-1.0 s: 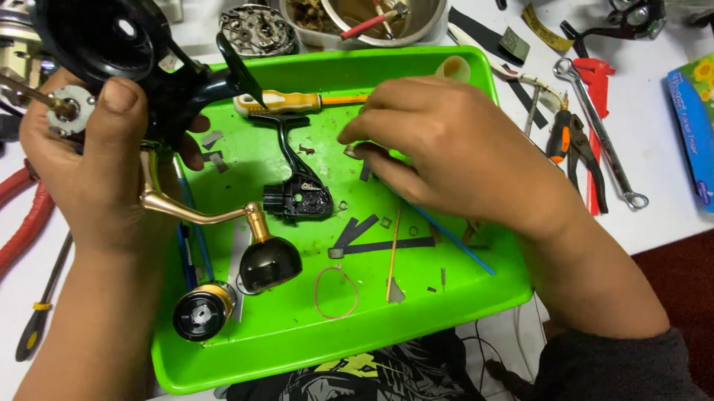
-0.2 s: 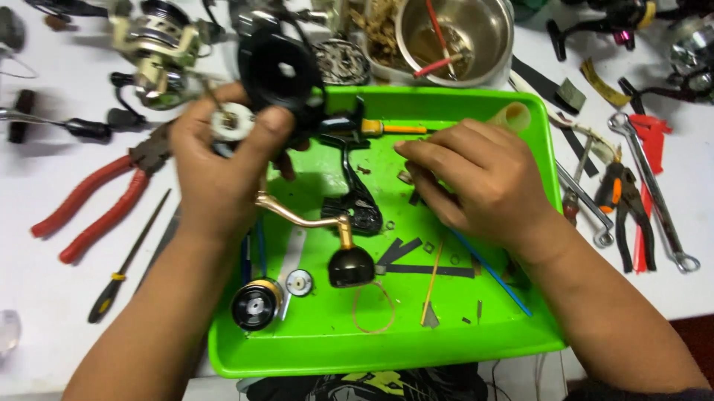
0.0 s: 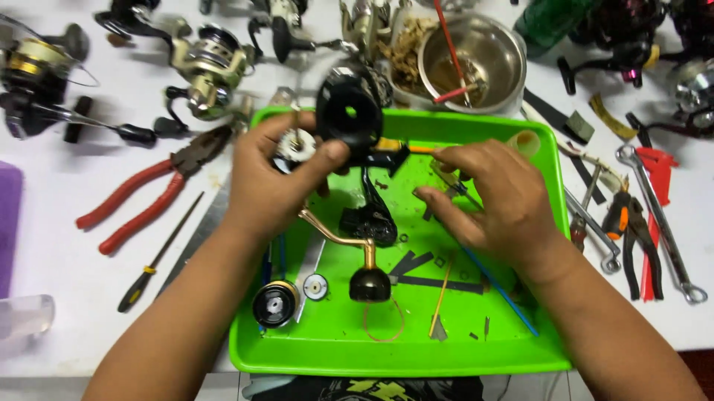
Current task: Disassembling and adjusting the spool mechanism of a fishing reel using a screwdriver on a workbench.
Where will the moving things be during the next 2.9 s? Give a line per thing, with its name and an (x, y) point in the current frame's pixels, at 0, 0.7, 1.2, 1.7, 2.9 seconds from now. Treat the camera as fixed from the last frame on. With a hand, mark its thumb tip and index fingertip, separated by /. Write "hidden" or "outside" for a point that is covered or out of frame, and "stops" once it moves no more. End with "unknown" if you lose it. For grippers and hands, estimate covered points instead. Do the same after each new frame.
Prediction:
black fishing reel with gold handle: (329, 145) (367, 176) (367, 177) (367, 175) (354, 164)
left hand: (341, 148)/(330, 135) (375, 190)/(372, 160) (373, 193)/(370, 168) (369, 191)/(369, 169) (364, 175)/(362, 154)
right hand: (420, 191)/(441, 160) (403, 216)/(421, 159) (404, 209)/(415, 150) (402, 214)/(411, 150) (411, 160)/(401, 112)

